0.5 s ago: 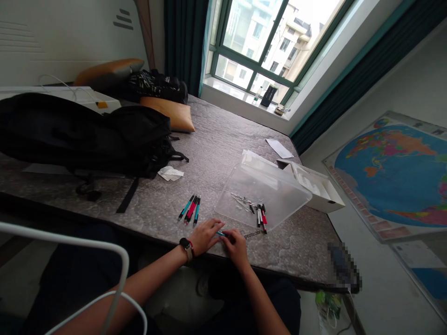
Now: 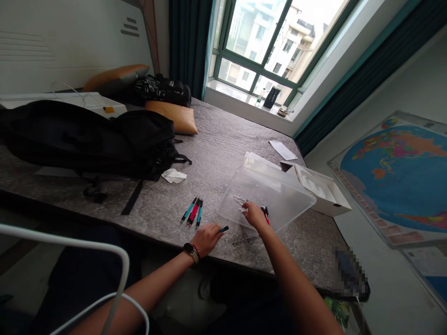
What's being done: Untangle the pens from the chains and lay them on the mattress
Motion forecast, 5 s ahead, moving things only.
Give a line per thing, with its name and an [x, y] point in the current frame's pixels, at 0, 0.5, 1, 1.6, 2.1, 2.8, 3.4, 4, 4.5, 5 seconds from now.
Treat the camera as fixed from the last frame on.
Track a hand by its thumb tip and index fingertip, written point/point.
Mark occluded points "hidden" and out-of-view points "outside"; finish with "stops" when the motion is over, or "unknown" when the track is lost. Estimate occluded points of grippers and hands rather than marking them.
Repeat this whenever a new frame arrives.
left hand: [223, 233]/[223, 233] [224, 233]/[222, 234] [220, 231]/[222, 233] [221, 231]/[220, 232] [220, 229]/[220, 228] [220, 228]/[223, 227] [222, 230]/[226, 226] [220, 228]/[223, 222] [222, 229]/[222, 229] [223, 230]/[216, 236]
right hand: [244, 212]/[242, 208] [244, 207]/[240, 205] [237, 233]/[236, 232] [223, 230]/[222, 229] [224, 231]/[222, 230] [227, 229]/[227, 230] [228, 229]/[228, 224] [241, 228]/[240, 225] [258, 205]/[257, 204] [258, 207]/[256, 206]

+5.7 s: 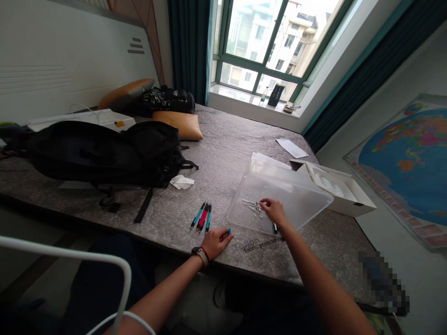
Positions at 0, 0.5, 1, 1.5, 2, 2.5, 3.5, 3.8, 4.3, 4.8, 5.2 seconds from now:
teal pen barrel with black grip: [227, 233] [228, 236] [226, 234] [232, 242] [234, 236] [232, 207] [230, 227] [227, 229] [229, 233] [230, 235] [227, 232]
left hand: [233, 235]/[226, 242] [235, 239]/[229, 242] [233, 237]/[229, 240] [233, 241]/[234, 240] [234, 238]/[235, 237] [238, 215]/[237, 215] [232, 229]/[234, 232] [234, 234]/[233, 231] [234, 236]/[237, 236] stops
right hand: [260, 204]/[259, 205] [234, 232]/[231, 229] [256, 230]/[250, 224] [248, 227]/[239, 222] [246, 228]/[237, 222] [227, 237]/[217, 241] [251, 226]/[247, 222] [247, 224]/[241, 219] [254, 225]/[243, 218] [252, 226]/[241, 219] [250, 226]/[240, 219]

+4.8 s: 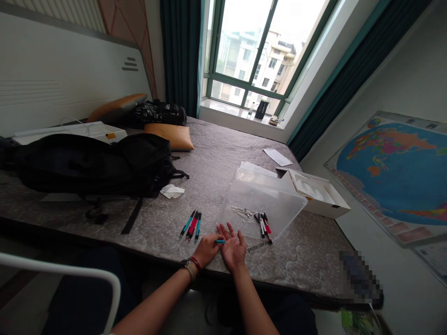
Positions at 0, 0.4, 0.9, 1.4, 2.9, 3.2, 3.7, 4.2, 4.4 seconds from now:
teal pen barrel with black grip: [219, 241] [216, 238] [209, 231] [211, 231] [216, 236] [212, 233] [212, 234] [217, 234] [217, 232]
left hand: [221, 243]/[225, 241] [222, 240]/[223, 240] [218, 233]/[217, 233] [219, 235]/[218, 234] [222, 237]/[223, 240] [216, 232]/[219, 237] stops
right hand: [239, 230]/[229, 224] [237, 230]/[228, 224] [230, 230]/[223, 225] [220, 237]/[218, 234] [225, 238]/[226, 238] [224, 238]/[226, 237] [226, 237]/[227, 236] [230, 237]/[232, 233] [229, 237]/[231, 235]

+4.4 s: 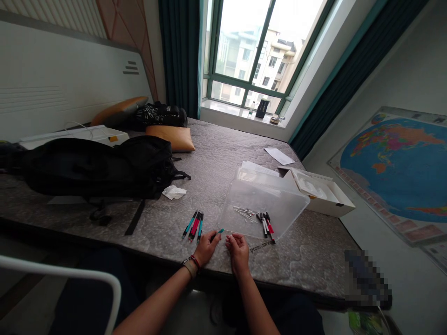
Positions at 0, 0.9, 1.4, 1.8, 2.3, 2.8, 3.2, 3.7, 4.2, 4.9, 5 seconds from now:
teal pen barrel with black grip: [219, 233] [214, 240] [215, 239] [215, 240] [215, 239] [218, 238] [217, 238] [216, 232] stops
right hand: [232, 237]/[234, 236] [232, 238]/[234, 237] [231, 239]/[232, 238] [230, 239]/[231, 238] [230, 239]/[231, 239] [226, 236]/[227, 233] [224, 239]/[225, 234] [233, 239]/[231, 238] [232, 242]/[230, 245] [233, 236]/[231, 241] [239, 230]/[237, 235]

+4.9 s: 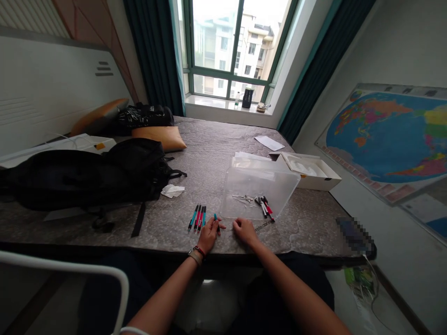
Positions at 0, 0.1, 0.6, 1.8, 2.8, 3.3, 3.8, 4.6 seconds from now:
teal pen barrel with black grip: [215, 219] [216, 219] [222, 223] [223, 223] [223, 220] [222, 219] [222, 219] [226, 228]
left hand: [218, 222]/[221, 222] [219, 222]/[222, 222] [225, 227]/[227, 227] [226, 227]/[227, 227] [226, 224]/[227, 224] [225, 223]/[227, 222] [226, 224]/[225, 221] [230, 230]/[231, 228]
right hand: [236, 222]/[235, 226] [241, 215]/[239, 220] [255, 203]/[253, 205] [251, 210]/[249, 210] [252, 206]/[250, 207] [247, 208]/[247, 205] [246, 208]/[246, 209] [232, 232]/[230, 231]

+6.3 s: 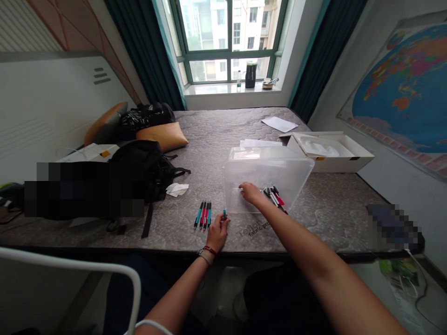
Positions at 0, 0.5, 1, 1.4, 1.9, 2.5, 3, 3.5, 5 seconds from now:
right hand: [244, 191]/[240, 189] [244, 190]/[239, 190] [250, 190]/[248, 191] [248, 191]/[246, 191] [257, 188]/[255, 188] [249, 188]/[243, 187] [255, 189]/[254, 188] [257, 187]/[255, 186] [255, 191]/[255, 190]

